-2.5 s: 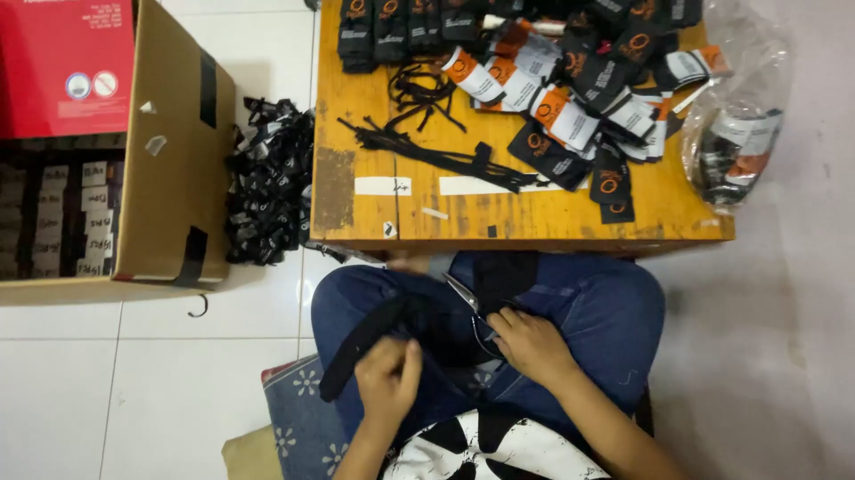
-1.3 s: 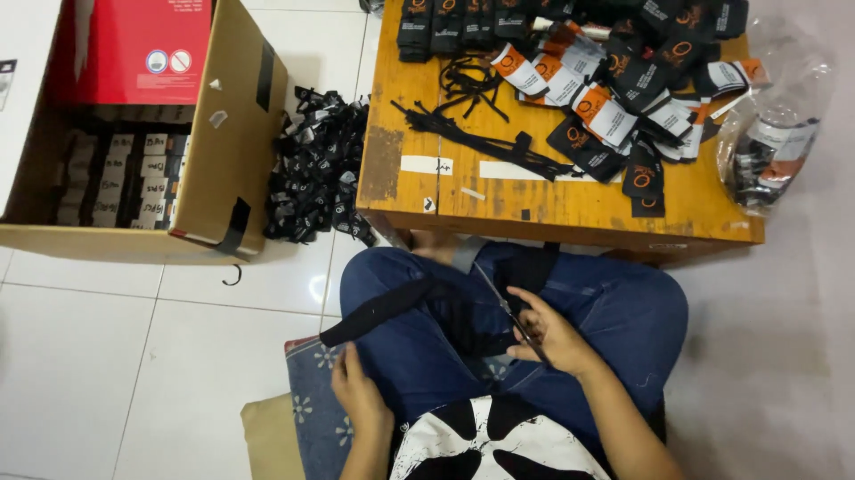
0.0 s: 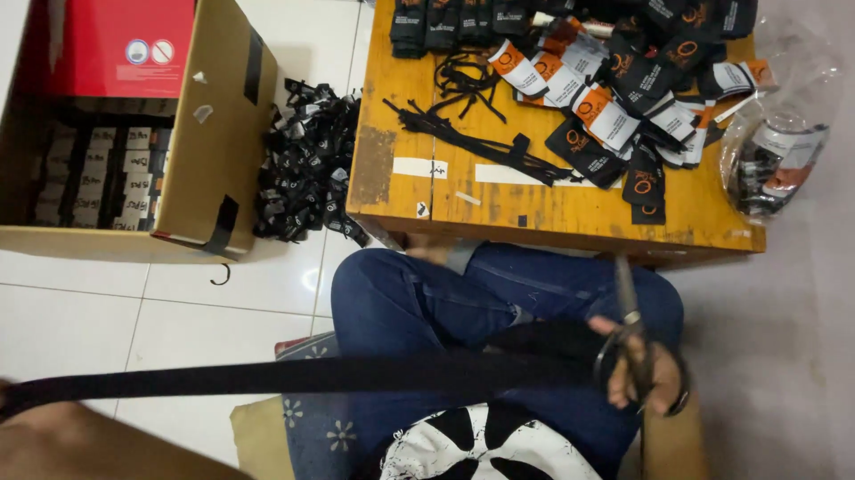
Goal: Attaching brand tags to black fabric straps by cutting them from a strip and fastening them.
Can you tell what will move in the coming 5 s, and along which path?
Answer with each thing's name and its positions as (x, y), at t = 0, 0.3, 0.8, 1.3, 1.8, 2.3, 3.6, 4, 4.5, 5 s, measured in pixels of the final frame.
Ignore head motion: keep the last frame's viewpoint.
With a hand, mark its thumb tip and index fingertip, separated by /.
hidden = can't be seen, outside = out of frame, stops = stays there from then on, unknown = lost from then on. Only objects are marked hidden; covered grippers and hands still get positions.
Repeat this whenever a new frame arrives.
black-handled scissors: (636, 340) (657, 334) (546, 339) (542, 339) (533, 336) (542, 340) (543, 325) (545, 321) (542, 320) (528, 350)
long black fabric strip: (321, 375) (252, 341) (376, 325) (377, 324) (378, 324) (378, 322) (382, 321) (385, 319) (385, 319) (421, 315)
left hand: outside (10, 382)/(28, 382) (452, 344)/(462, 314) (472, 350)/(484, 353) (487, 362)/(477, 356) (484, 368)/(474, 340) (479, 352)/(484, 362) (492, 348)/(493, 365) (490, 343)/(493, 356) (449, 292)/(455, 291)
right hand: (666, 409)/(599, 322) (641, 388)/(621, 315) (495, 379)/(529, 316) (498, 358)/(527, 315) (494, 354)/(525, 307) (497, 353)/(526, 314) (513, 352)/(517, 304) (516, 341)/(519, 296) (507, 335)/(522, 297) (509, 375)/(489, 322)

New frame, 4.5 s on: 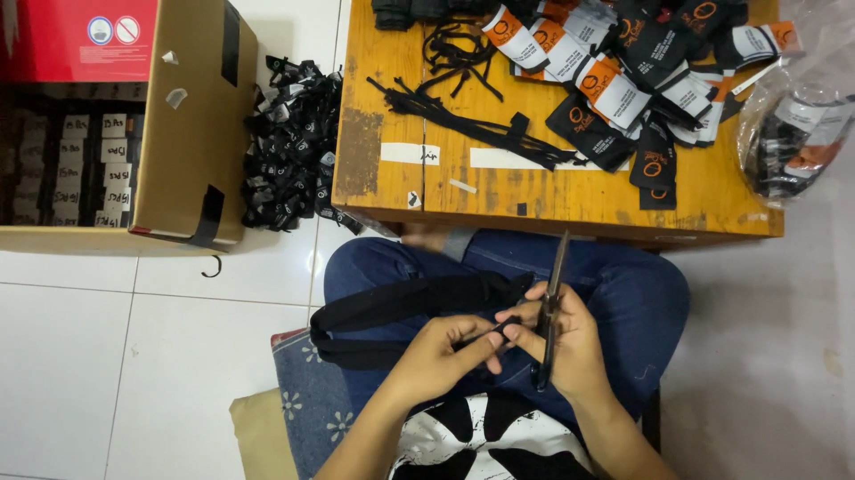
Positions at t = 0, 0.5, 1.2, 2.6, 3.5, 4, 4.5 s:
black-handled scissors: (550, 317) (535, 351) (519, 285) (517, 257) (533, 318) (528, 289) (519, 268)
long black fabric strip: (385, 312) (423, 311) (437, 283) (439, 271) (447, 285) (449, 283) (451, 277)
left hand: (495, 341)/(498, 355) (454, 287)/(460, 286) (480, 226)/(481, 230) (480, 203)/(484, 205) (468, 244)/(474, 245) (480, 240)/(478, 239) (484, 229)/(480, 229)
right hand: (513, 332)/(530, 293) (515, 377)/(495, 319) (506, 292)/(480, 250) (505, 248)/(488, 268) (506, 333)/(495, 291) (509, 315)/(486, 253) (510, 287)/(487, 263)

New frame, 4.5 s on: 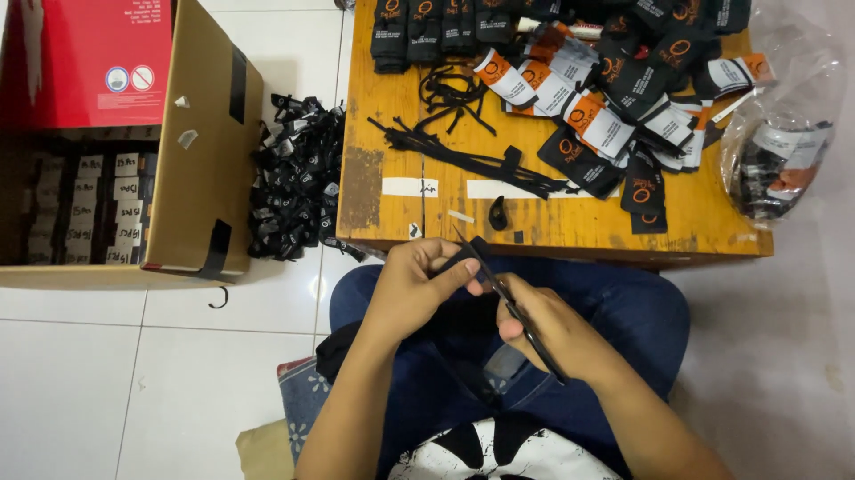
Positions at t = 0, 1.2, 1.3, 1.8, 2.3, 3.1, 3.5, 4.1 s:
black-handled scissors: (510, 304) (511, 279) (511, 275) (524, 271) (526, 295) (518, 277) (517, 278) (527, 292)
left hand: (477, 267)/(473, 266) (476, 245)/(473, 248) (475, 240)/(473, 245) (466, 222)/(470, 232) (465, 238)/(466, 234) (480, 240)/(472, 238) (483, 249)/(478, 244) (464, 231)/(471, 231)
right hand: (502, 324)/(481, 298) (507, 287)/(507, 309) (504, 281)/(507, 308) (529, 287)/(498, 277) (502, 317)/(497, 264) (495, 291)/(498, 286) (490, 295)/(507, 293) (507, 325)/(500, 270)

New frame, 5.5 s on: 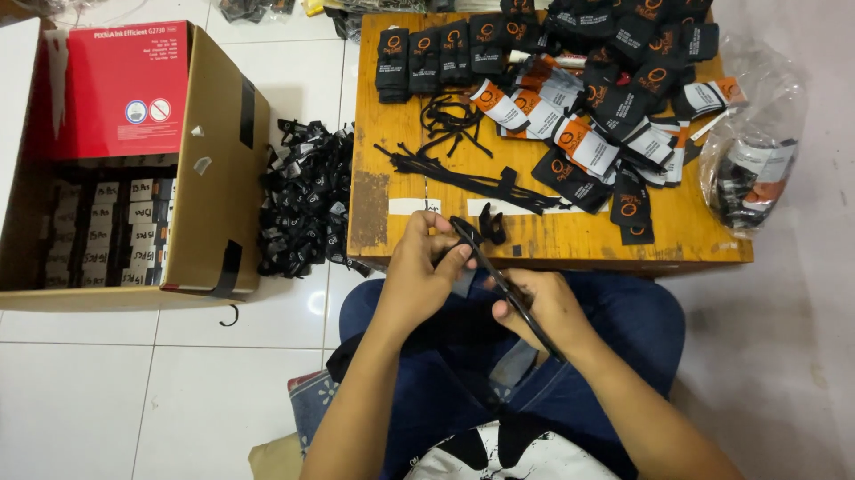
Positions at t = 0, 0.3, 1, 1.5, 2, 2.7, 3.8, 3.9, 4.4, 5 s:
black-handled scissors: (504, 285) (506, 284) (547, 277) (505, 222) (477, 191) (496, 298) (466, 277) (464, 278) (471, 277) (479, 276)
long black fabric strip: (448, 323) (448, 326) (463, 335) (442, 286) (387, 289) (420, 300) (418, 316) stops
left hand: (466, 251)/(454, 231) (465, 250)/(451, 230) (486, 313)/(461, 248) (455, 262)/(465, 268) (391, 177)/(400, 186) (451, 223)/(461, 220) (465, 229)/(470, 231) stops
right hand: (484, 305)/(492, 302) (483, 293)/(499, 303) (501, 307)/(509, 266) (477, 251)/(487, 214) (466, 210)/(467, 192) (493, 332)/(492, 290) (486, 281)/(482, 283) (489, 289)/(482, 283) (492, 275)/(482, 283) (502, 285)/(484, 288)

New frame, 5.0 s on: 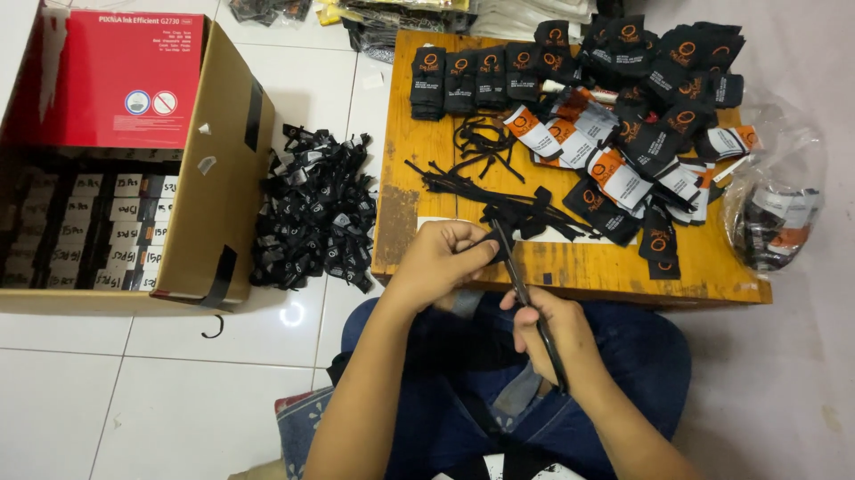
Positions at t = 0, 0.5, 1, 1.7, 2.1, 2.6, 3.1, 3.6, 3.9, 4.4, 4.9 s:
black-handled scissors: (526, 300) (525, 299) (525, 298) (550, 318) (551, 379) (564, 386) (580, 406) (600, 418) (664, 454) stops
long black fabric strip: (441, 336) (441, 336) (440, 334) (440, 334) (438, 329) (431, 331) (448, 345) (466, 368) (435, 374) stops
left hand: (490, 249)/(493, 257) (491, 254)/(492, 260) (492, 253)/(494, 257) (475, 235)/(487, 241) (474, 241)/(480, 235) (481, 244)/(483, 229) (472, 281)/(483, 270) (507, 357)/(505, 347) (533, 380)/(525, 368) (519, 361)/(508, 356) (517, 377)/(521, 364)
right hand: (522, 308)/(502, 309) (520, 313)/(501, 311) (521, 301)/(499, 315) (517, 349)/(533, 296) (533, 385)/(541, 339) (558, 414)/(563, 355) (605, 437)/(593, 386) (597, 410)/(609, 379) (516, 395)/(527, 359) (536, 378)/(525, 365) (554, 371)/(562, 341)

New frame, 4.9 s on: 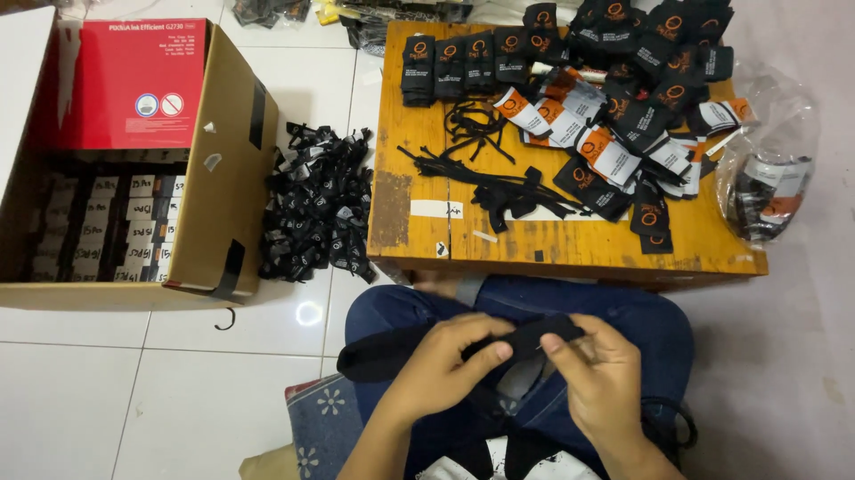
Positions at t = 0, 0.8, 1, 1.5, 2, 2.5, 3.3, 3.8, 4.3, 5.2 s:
black-handled scissors: (655, 425) (655, 425) (655, 425) (655, 425) (655, 425) (655, 425) (655, 425) (655, 425) (655, 425) (618, 405)
long black fabric strip: (434, 349) (431, 348) (432, 348) (436, 347) (437, 348) (438, 346) (438, 346) (438, 346) (441, 344) (464, 318)
left hand: (508, 351)/(513, 339) (521, 367)/(523, 353) (518, 363)/(521, 360) (534, 391)/(540, 363) (531, 380)/(523, 364) (525, 358)/(524, 354) (528, 363)/(525, 351) (523, 352)/(531, 356) (540, 368)/(541, 356) (472, 267)/(479, 279)
right hand: (549, 348)/(557, 318) (520, 379)/(525, 364) (524, 388)/(534, 360) (527, 386)/(554, 364) (526, 389)/(544, 372) (542, 366)/(537, 353) (537, 365)/(552, 321) (552, 363)/(552, 355) (549, 361)/(548, 317) (639, 436)/(629, 393)

